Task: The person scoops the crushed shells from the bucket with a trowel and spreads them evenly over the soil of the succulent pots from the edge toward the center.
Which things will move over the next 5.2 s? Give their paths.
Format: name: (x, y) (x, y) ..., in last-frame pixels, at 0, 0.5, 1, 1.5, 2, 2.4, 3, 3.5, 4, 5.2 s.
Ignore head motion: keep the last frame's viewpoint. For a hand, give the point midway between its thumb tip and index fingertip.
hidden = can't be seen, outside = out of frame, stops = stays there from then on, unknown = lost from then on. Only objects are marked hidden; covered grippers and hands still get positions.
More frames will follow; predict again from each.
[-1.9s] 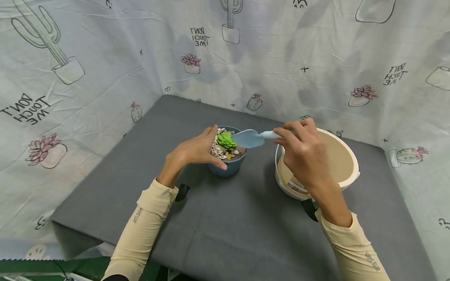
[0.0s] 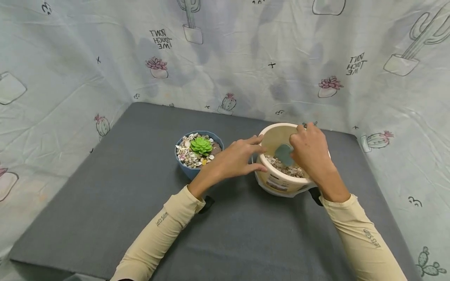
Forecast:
light blue trowel: (288, 152) (284, 154) (286, 155) (301, 150) (300, 139) (242, 145) (213, 148) (227, 136) (289, 131) (282, 154)
left hand: (266, 161) (266, 161) (266, 161) (265, 159) (224, 138) (192, 150) (186, 148) (185, 152) (191, 151) (266, 163)
right hand: (299, 148) (302, 147) (304, 141) (329, 144) (326, 136) (268, 136) (227, 140) (246, 130) (312, 127) (292, 141)

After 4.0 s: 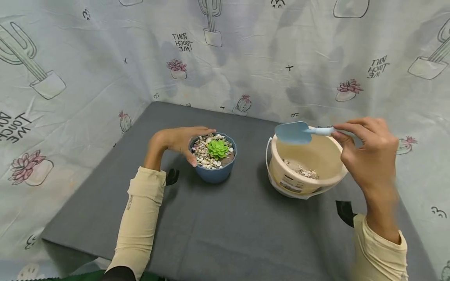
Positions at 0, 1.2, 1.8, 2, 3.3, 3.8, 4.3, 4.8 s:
light blue trowel: (307, 131) (298, 155) (306, 152) (315, 152) (232, 146) (231, 141) (285, 128) (316, 149)
left hand: (208, 148) (282, 162) stops
right hand: (331, 127) (309, 142) (332, 140) (341, 140) (253, 136) (248, 135) (314, 125) (324, 141)

